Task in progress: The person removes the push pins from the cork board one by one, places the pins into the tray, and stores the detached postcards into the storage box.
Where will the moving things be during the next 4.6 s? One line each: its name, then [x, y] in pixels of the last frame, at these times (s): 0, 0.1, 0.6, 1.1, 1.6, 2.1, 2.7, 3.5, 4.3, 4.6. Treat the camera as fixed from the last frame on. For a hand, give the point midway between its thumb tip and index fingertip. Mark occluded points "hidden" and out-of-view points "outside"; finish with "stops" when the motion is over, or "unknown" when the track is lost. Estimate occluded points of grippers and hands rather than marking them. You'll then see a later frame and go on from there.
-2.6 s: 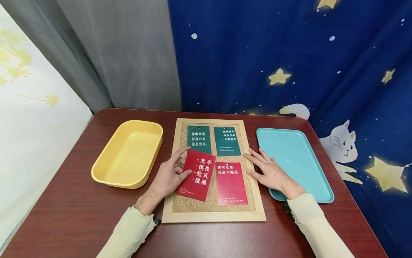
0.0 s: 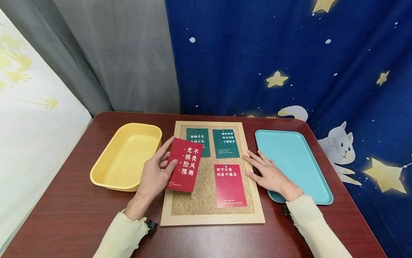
red postcard with vertical white text: [184, 166] [183, 166] [174, 160] [164, 154] [155, 153] [150, 153] [143, 152] [134, 150] [132, 157] [131, 158]
left hand: [173, 150] [172, 150] [163, 145] [151, 140] [142, 139] [137, 139] [128, 139] [118, 137] [118, 143] [118, 144]

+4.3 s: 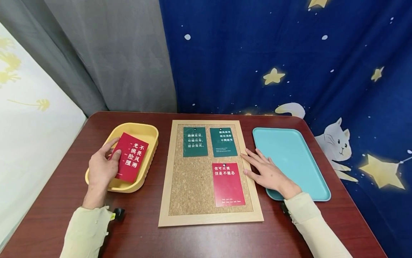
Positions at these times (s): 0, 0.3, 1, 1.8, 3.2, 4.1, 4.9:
left hand: [114, 144] [114, 145] [117, 147] [118, 149] [121, 151] [123, 142] [144, 145]

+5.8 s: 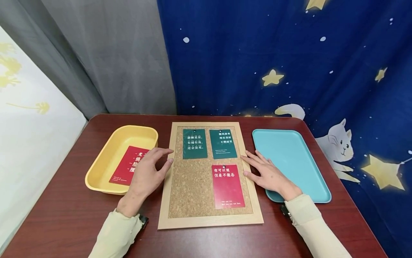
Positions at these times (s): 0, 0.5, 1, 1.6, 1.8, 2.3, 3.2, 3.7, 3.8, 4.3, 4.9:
left hand: [168, 157] [176, 162] [185, 167] [191, 170] [194, 171] [203, 176] [214, 184] [216, 190] stops
right hand: [239, 165] [239, 165] [239, 165] [240, 164] [239, 163] [235, 163] [230, 163] [227, 165] [226, 165] [222, 167] [221, 168]

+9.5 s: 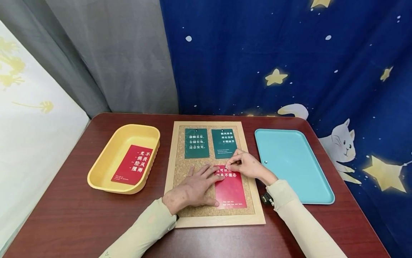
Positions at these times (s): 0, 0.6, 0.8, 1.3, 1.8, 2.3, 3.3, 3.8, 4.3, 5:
small metal push pin: [226, 167] [227, 167] [227, 166] [227, 166] [228, 165] [230, 162] [236, 158] [241, 158] [244, 157] [248, 156]
right hand: [223, 168] [223, 169] [224, 168] [224, 167] [225, 166] [226, 163] [233, 159] [238, 159] [241, 157] [245, 156]

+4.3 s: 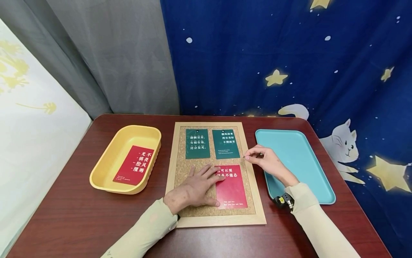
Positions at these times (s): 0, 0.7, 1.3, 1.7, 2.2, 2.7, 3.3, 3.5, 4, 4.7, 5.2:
small metal push pin: [245, 158] [248, 157] [251, 157] [255, 156] [259, 155] [263, 157] stops
right hand: [242, 157] [245, 157] [249, 156] [253, 155] [257, 154] [260, 154] stops

